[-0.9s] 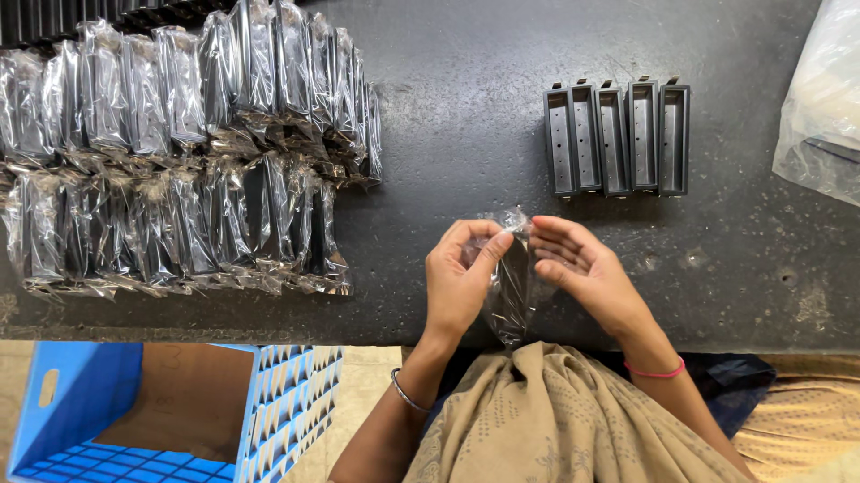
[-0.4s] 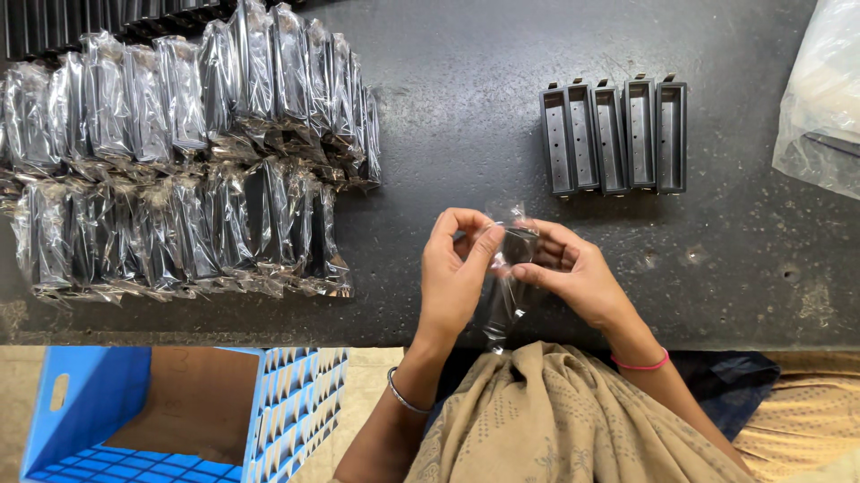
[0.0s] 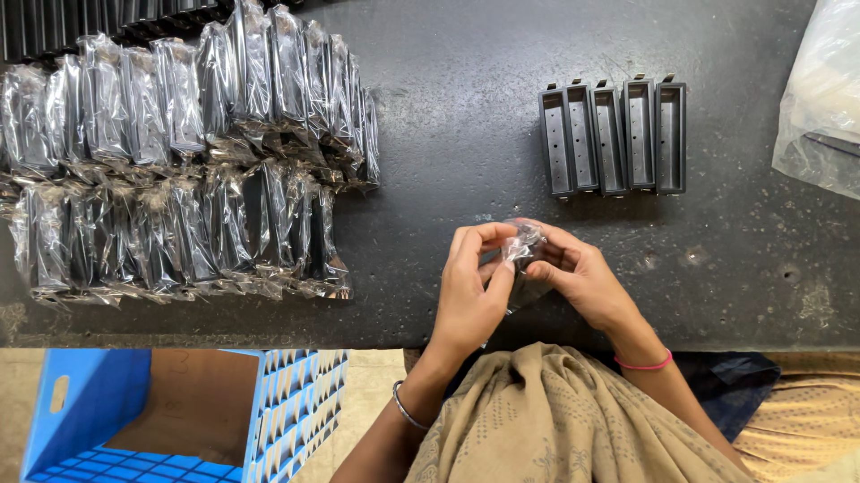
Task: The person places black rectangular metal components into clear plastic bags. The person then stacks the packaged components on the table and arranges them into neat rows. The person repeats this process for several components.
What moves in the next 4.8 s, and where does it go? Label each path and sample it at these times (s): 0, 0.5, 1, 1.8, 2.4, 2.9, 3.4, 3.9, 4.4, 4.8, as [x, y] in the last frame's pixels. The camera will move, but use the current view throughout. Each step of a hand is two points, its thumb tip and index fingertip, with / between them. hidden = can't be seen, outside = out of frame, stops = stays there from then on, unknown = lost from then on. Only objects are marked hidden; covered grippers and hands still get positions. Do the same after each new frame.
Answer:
black component in clear plastic bag: [516, 271] [516, 296] [514, 306] [517, 323] [531, 339] [531, 351] [526, 356] [531, 368] stops
left hand: [507, 262]/[509, 235] [513, 267]/[502, 229] [517, 267]/[517, 256] [512, 292]/[509, 287] [526, 330]/[524, 321] [528, 322]/[512, 312] [526, 324]/[530, 330] [525, 349]/[552, 351] [522, 355]/[549, 358] [531, 347]/[555, 345]
right hand: [526, 270]/[519, 224] [528, 276]/[517, 243] [526, 297]/[532, 258] [540, 311]/[535, 267] [557, 309]/[542, 290] [550, 329]/[537, 319] [551, 320]/[546, 303] [554, 339]/[530, 324] [549, 341]/[533, 318] [545, 330]/[531, 314]

